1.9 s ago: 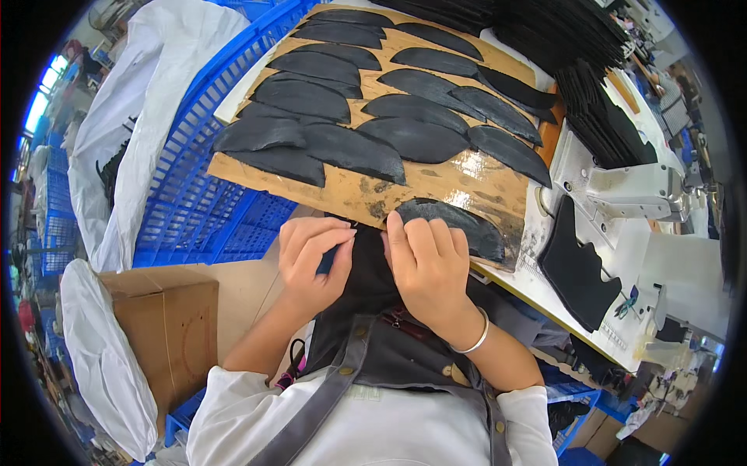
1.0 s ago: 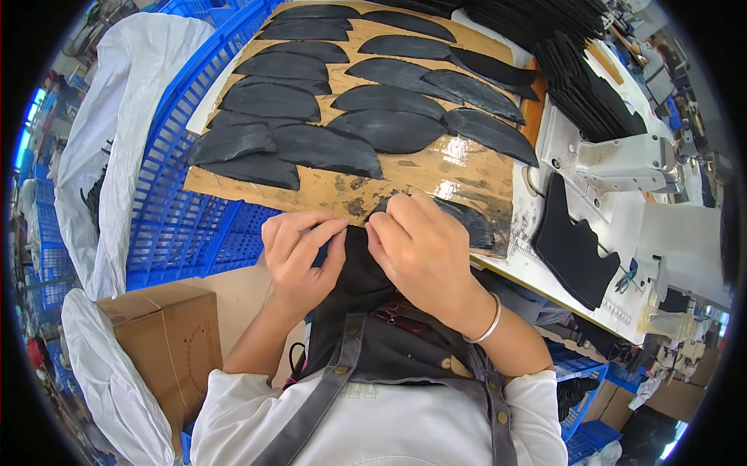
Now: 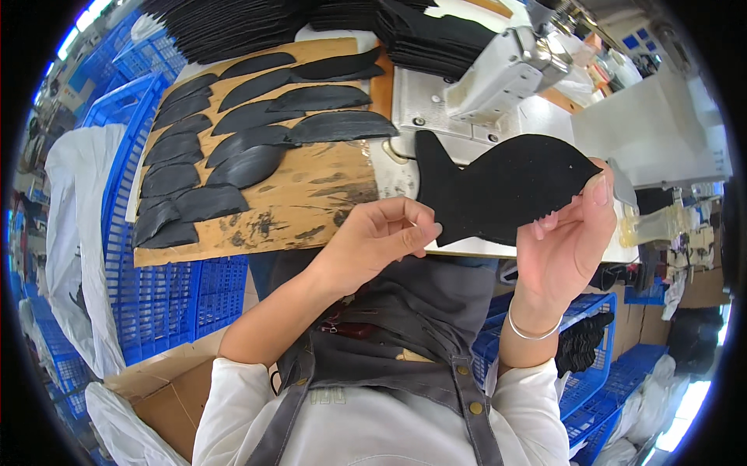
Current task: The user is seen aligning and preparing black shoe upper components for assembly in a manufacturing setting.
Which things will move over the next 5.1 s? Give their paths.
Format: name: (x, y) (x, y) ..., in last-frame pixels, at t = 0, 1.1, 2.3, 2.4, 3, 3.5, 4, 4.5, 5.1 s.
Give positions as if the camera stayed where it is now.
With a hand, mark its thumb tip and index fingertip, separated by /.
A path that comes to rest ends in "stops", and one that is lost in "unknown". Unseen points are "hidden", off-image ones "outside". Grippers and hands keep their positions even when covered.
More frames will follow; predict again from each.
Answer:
black curved reinforcement patch: (522, 186) (490, 219) (482, 222) (483, 222) (481, 218) (478, 217) (515, 226) (506, 229) (502, 224)
left hand: (434, 232)/(432, 232) (438, 213)/(433, 203) (434, 217)/(430, 210) (435, 219)/(431, 209) (437, 215)/(426, 208) (439, 213)/(427, 211) (475, 276)/(505, 210) (486, 272)/(502, 207) (496, 279)/(513, 224)
right hand: (599, 180)/(577, 157) (527, 250)/(535, 247) (522, 249)/(531, 246) (522, 252)/(534, 246) (494, 266)/(492, 238) (489, 265)/(487, 238) (541, 232)/(543, 220) (526, 237)/(530, 241) (527, 240)/(532, 244)

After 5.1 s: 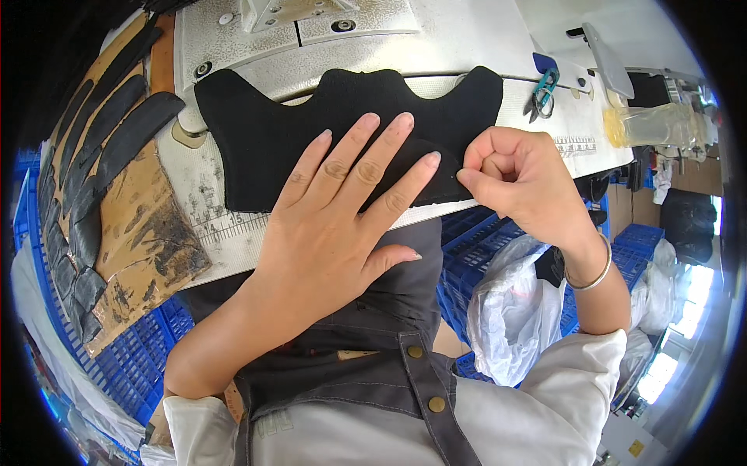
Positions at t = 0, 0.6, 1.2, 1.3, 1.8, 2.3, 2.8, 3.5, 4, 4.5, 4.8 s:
black curved reinforcement patch: (411, 163) (423, 176) (407, 128) (311, 119) hidden hidden hidden hidden hidden hidden hidden
black scalloped shoe upper panel: (344, 116) (344, 116) (388, 99) (298, 75) outside hidden hidden hidden hidden hidden hidden
black curved reinforcement patch: (138, 130) (138, 130) (138, 130) (138, 130) (138, 130) (107, 166) (84, 108) (98, 178) (109, 177) (138, 155) (153, 158)
left hand: (418, 258)/(428, 161) (405, 255)/(422, 150) (337, 174)/(338, 76) (220, 192)/(233, 55) outside (183, 122)/(170, 114) (74, 114)/(79, 103) (83, 198)/(68, 186) (96, 190)/(75, 170) (121, 180)/(68, 138) (99, 182)/(95, 182)
right hand: (465, 177)/(475, 181) (445, 221)/(438, 143) (474, 137)/(478, 85) (483, 147)/(498, 58) (396, 203)/(359, 147) (319, 191)/(274, 162) (161, 150)/(159, 55) (111, 130)/(122, 130) (112, 147)/(137, 155) (98, 115)/(131, 127) (140, 160)/(139, 130)

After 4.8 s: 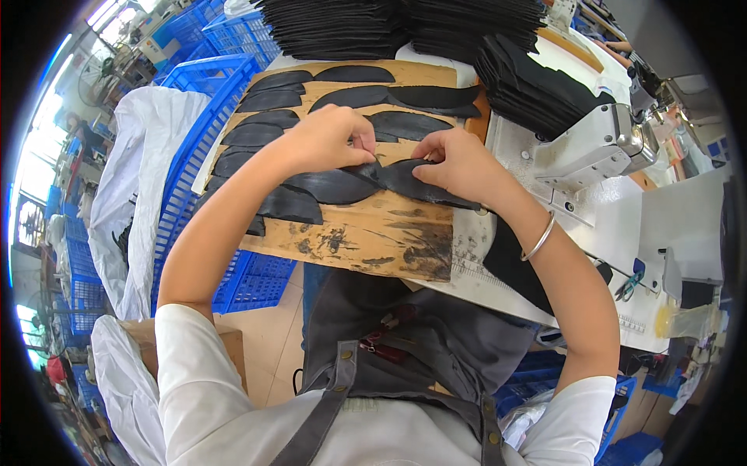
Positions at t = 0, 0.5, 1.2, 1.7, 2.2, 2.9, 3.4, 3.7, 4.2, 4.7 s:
black curved reinforcement patch: (423, 183) (405, 212) (586, 316) (568, 295) (555, 285) (552, 286) (553, 287) (544, 281) (542, 280) (558, 295)
left hand: (372, 155)/(363, 149) (370, 159)/(364, 147) (448, 164)/(439, 161) (557, 292)/(545, 279) (529, 286)/(509, 257) (529, 291)/(515, 260) (527, 292)/(516, 262) (519, 277)/(505, 253) (503, 285)/(499, 264) (504, 339)/(547, 280)
right hand: (416, 176)/(419, 154) (435, 231)/(429, 223) (580, 294)/(583, 280) (569, 302)/(559, 273) (549, 301)/(558, 293) (551, 309)/(561, 304) (545, 312)/(561, 299) (539, 313)/(563, 293) (541, 311)/(566, 293) (562, 309)/(578, 314)

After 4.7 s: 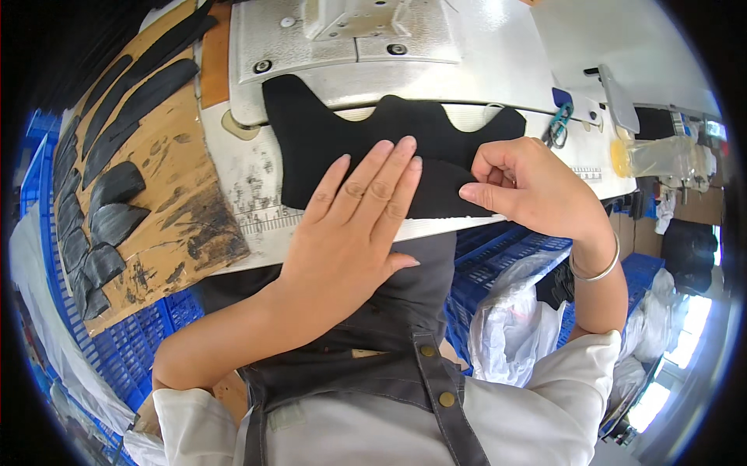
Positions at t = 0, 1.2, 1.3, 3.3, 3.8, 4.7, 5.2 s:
black curved reinforcement patch: (434, 189) (409, 244) (299, 251) hidden hidden hidden hidden
black scalloped shoe upper panel: (391, 134) (404, 195) (308, 182) hidden hidden hidden hidden
stack of black shoe upper panels: hidden hidden hidden (569, 271) (568, 272) (599, 314) (558, 263)
left hand: (400, 267)/(414, 168) (340, 270)/(370, 194) (235, 282)/(222, 175) unknown
right hand: (464, 196)/(495, 193) (486, 246)/(480, 212) (456, 262)/(461, 214) (537, 284)/(572, 271) (529, 277)/(560, 260) (591, 313)/(611, 325) (591, 301)/(583, 206)

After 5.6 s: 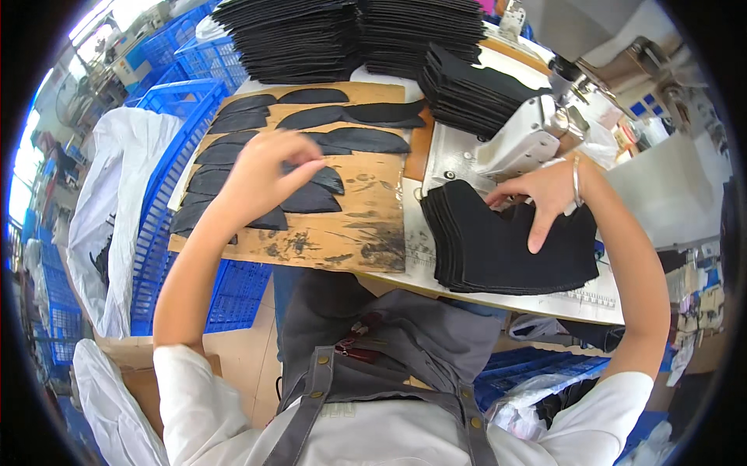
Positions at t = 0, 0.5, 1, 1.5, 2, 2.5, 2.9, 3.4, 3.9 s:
black curved reinforcement patch: (368, 140) (379, 133) (392, 125) (394, 153) (593, 145) (576, 256) (542, 266) (528, 255) (533, 265)
black curved reinforcement patch: (327, 144) (367, 92) (410, 68) (301, 43) (371, 206) (401, 230) (414, 203) hidden hidden
left hand: (320, 172)/(312, 165) (362, 100)/(353, 97) (402, 65)/(395, 66) (220, 19)/(218, 14) (390, 265)/(395, 251) (381, 235)/(377, 206) (392, 191)/(378, 168) (501, 263)/(490, 239) (501, 269)/(482, 251)
right hand: (532, 255)/(489, 204) (530, 231)/(528, 180) (399, 135)/(388, 87) (394, 159)/(394, 133) (603, 152)/(593, 102) (575, 270)/(562, 231) (548, 270)/(528, 242) (551, 264)/(544, 235) (555, 279)/(553, 256)

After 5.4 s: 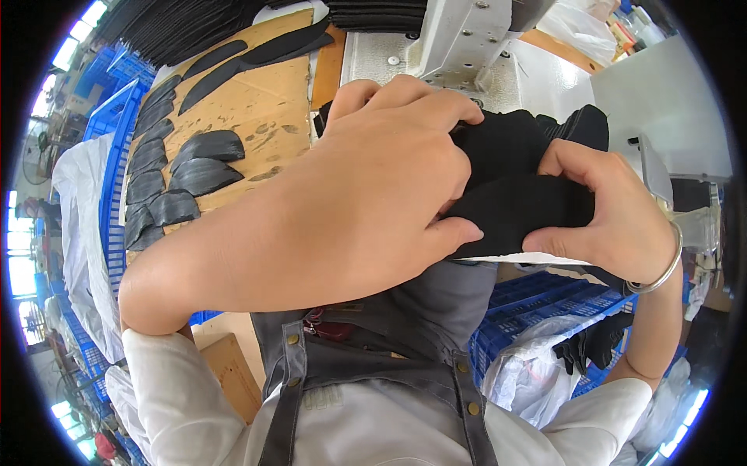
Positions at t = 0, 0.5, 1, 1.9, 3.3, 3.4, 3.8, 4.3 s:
black curved reinforcement patch: (511, 212) (513, 213) (533, 215) (535, 217) (618, 64) (613, 58) (604, 62) hidden
black curved reinforcement patch: hidden hidden hidden hidden (238, 26) (229, 45) (220, 88) (244, 76)
black scalloped shoe upper panel: (502, 151) (502, 151) (502, 151) (502, 151) (625, 46) (618, 41) (607, 47) outside
left hand: (451, 228)/(410, 206) (438, 236)/(422, 193) (467, 226)/(527, 200) (464, 229)/(505, 228) outside outside (182, 39)/(225, 45) (221, 19)/(258, 28)
right hand: (533, 245)/(562, 190) (538, 244)/(563, 192) (560, 225)/(579, 205) (567, 224)/(590, 220) (666, 101)/(673, 109) (653, 84)/(662, 93) (635, 71)/(638, 65) outside

